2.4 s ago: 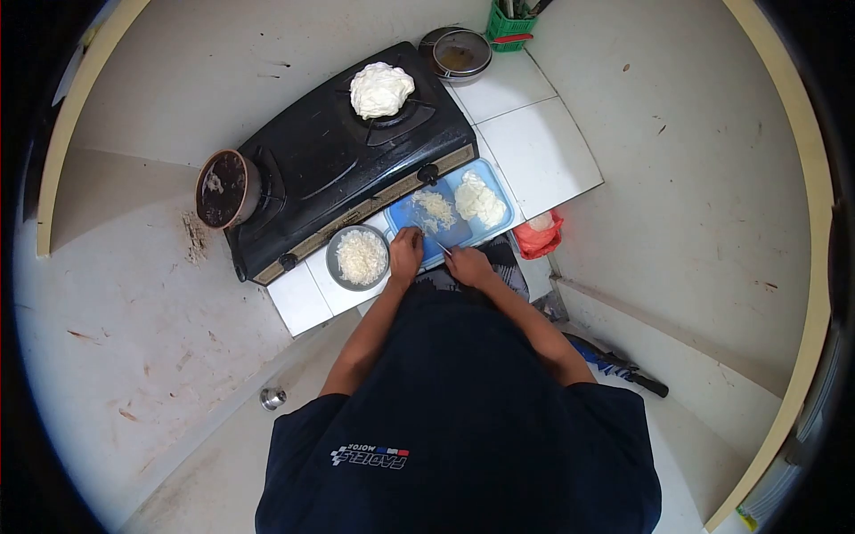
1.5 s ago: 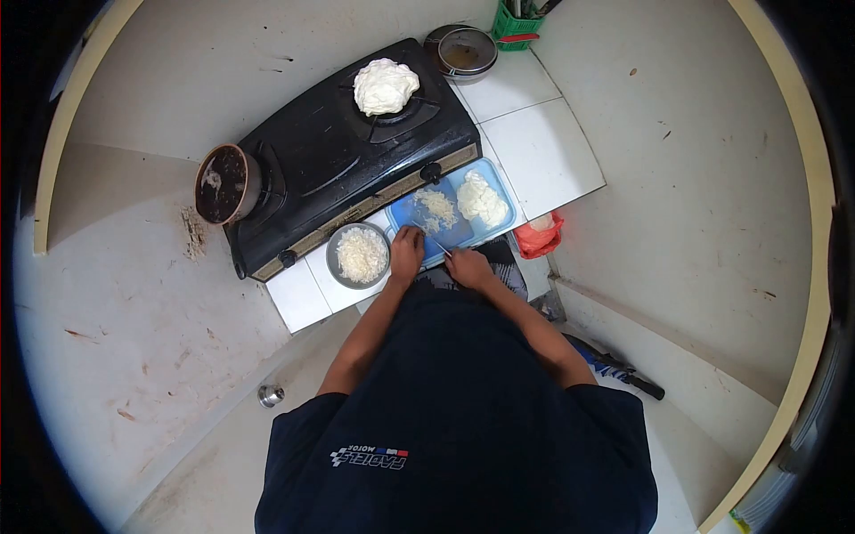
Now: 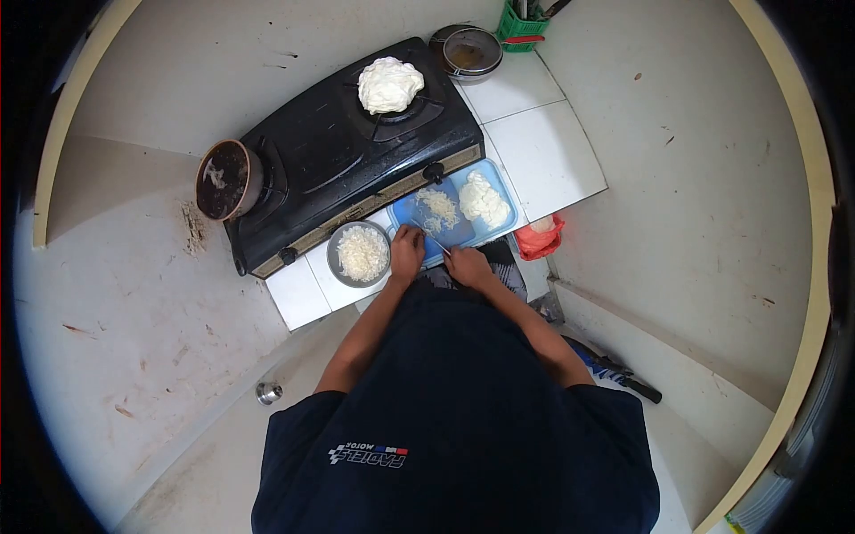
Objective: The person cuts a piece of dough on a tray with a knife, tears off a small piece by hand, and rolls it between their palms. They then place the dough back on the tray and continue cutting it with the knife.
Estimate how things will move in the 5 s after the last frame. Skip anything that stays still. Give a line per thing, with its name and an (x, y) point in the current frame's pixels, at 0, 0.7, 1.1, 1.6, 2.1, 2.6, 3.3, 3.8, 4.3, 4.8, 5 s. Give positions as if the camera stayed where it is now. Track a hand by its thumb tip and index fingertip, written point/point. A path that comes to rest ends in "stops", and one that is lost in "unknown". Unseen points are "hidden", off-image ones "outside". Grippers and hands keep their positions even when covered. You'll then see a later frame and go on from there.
kitchen knife: (442, 247) (441, 246) (444, 247) (444, 247) (440, 246) (456, 240) (512, 178) (518, 192) (544, 171) (541, 178) (531, 185)
blue plastic cutting tray: (454, 212) (454, 212) (454, 212) (454, 212) (454, 212) (454, 212) (453, 215) (460, 220) (485, 201) stops
pile of chopped white shreds: (440, 207) (440, 207) (440, 207) (440, 207) (440, 207) (440, 207) (436, 207) (446, 216) (473, 194) stops
left hand: (419, 236)/(421, 232) (419, 237)/(421, 234) (419, 237)/(420, 234) (418, 236)/(419, 233) (418, 237)/(420, 234) (417, 241)/(418, 235) (420, 254)/(408, 241) (424, 256)/(409, 246) (454, 236)/(442, 225) (443, 228)/(436, 222) (438, 228)/(435, 223)
right hand: (442, 256)/(454, 257) (440, 255)/(452, 257) (446, 257)/(459, 259) (444, 256)/(457, 256) (442, 256)/(454, 257) (457, 255)/(470, 254) (513, 202)/(517, 200) (522, 219)/(525, 215) (548, 194)/(549, 189) stops

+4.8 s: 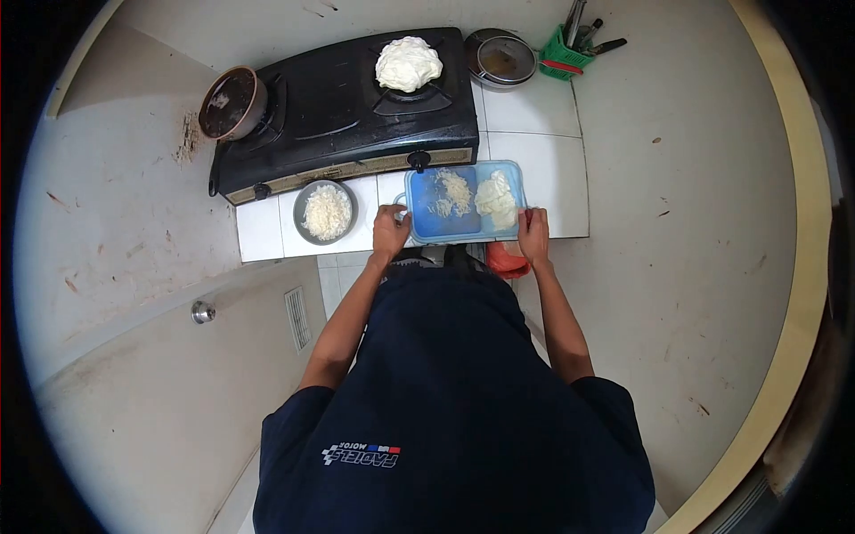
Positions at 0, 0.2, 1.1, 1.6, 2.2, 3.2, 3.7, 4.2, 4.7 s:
kitchen knife: (522, 203) (508, 206) (474, 185) (484, 211) (480, 216) (503, 224) (518, 262) (502, 274) (512, 251)
left hand: (409, 215)/(405, 208) (405, 214)/(403, 208) (389, 222)/(391, 216) (389, 219)/(392, 214) (398, 217)/(401, 212) (454, 195)/(460, 188) (490, 210)/(499, 204) (483, 210)/(488, 208) (487, 188)/(486, 193)
right hand: (521, 212)/(527, 214) (516, 216)/(522, 214) (480, 191)/(478, 182) (491, 215)/(494, 209) (484, 221)/(488, 213) (504, 240)/(510, 239) (513, 277)/(518, 279) (498, 287)/(499, 290) (507, 268)/(512, 271)

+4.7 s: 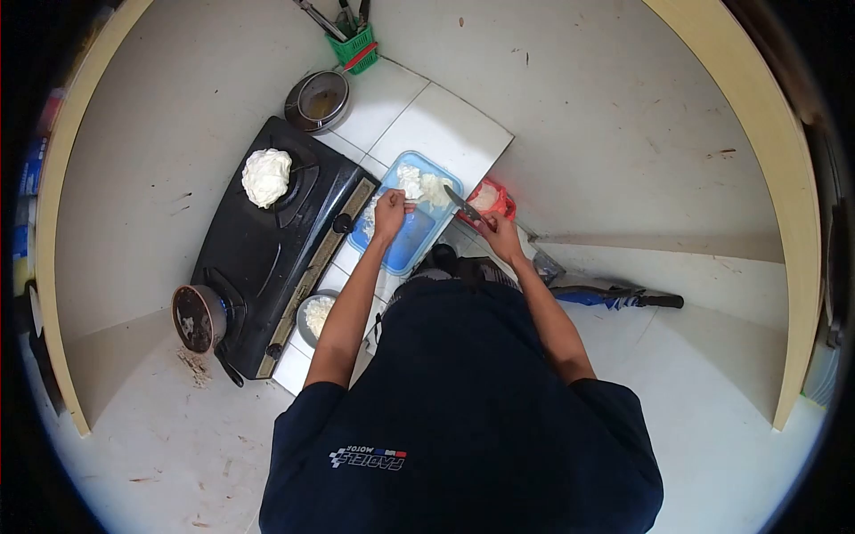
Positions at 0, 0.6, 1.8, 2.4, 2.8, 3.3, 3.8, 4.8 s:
kitchen knife: (468, 210) (469, 192) (435, 174) hidden hidden hidden hidden hidden
thin white dough piece: (410, 192) (414, 189) (397, 192) (416, 161) (425, 158) (415, 169) (405, 185) (411, 176)
left hand: (402, 190)/(406, 194) (429, 203)/(425, 201) (389, 196)/(389, 200) (408, 173)/(400, 164) (416, 174)/(416, 150) (415, 188)/(409, 165) (406, 201)/(396, 183) (414, 197)/(402, 178)
right hand: (477, 225)/(484, 222) (464, 196)/(468, 192) (443, 184)/(445, 173) (425, 164)/(419, 147) (436, 163)/(431, 144) (425, 175)/(424, 159) (411, 199)/(407, 180) (423, 190)/(421, 171)

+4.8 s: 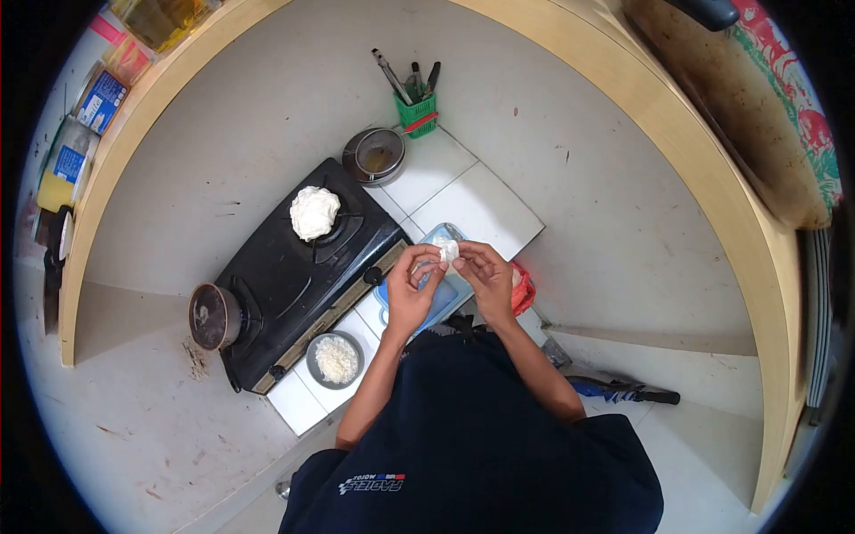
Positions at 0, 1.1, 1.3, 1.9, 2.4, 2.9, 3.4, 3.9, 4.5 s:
thin white dough piece: (448, 250) (450, 259) (449, 260) (445, 253) (449, 260) (446, 261) (444, 265) (442, 266) (433, 269)
left hand: (446, 268)/(440, 249) (442, 267)/(437, 239) (442, 268)/(437, 241) (439, 262)/(433, 246) (444, 266)/(437, 247) (441, 267)/(432, 242) (440, 271)/(440, 262) (434, 269)/(433, 263) (430, 274)/(429, 264)
right hand: (456, 264)/(457, 246) (454, 270)/(452, 252) (452, 271)/(452, 253) (447, 267)/(450, 255) (451, 269)/(455, 253) (446, 272)/(449, 256) (447, 274)/(450, 261) (448, 272)/(447, 261) (439, 281)/(440, 263)

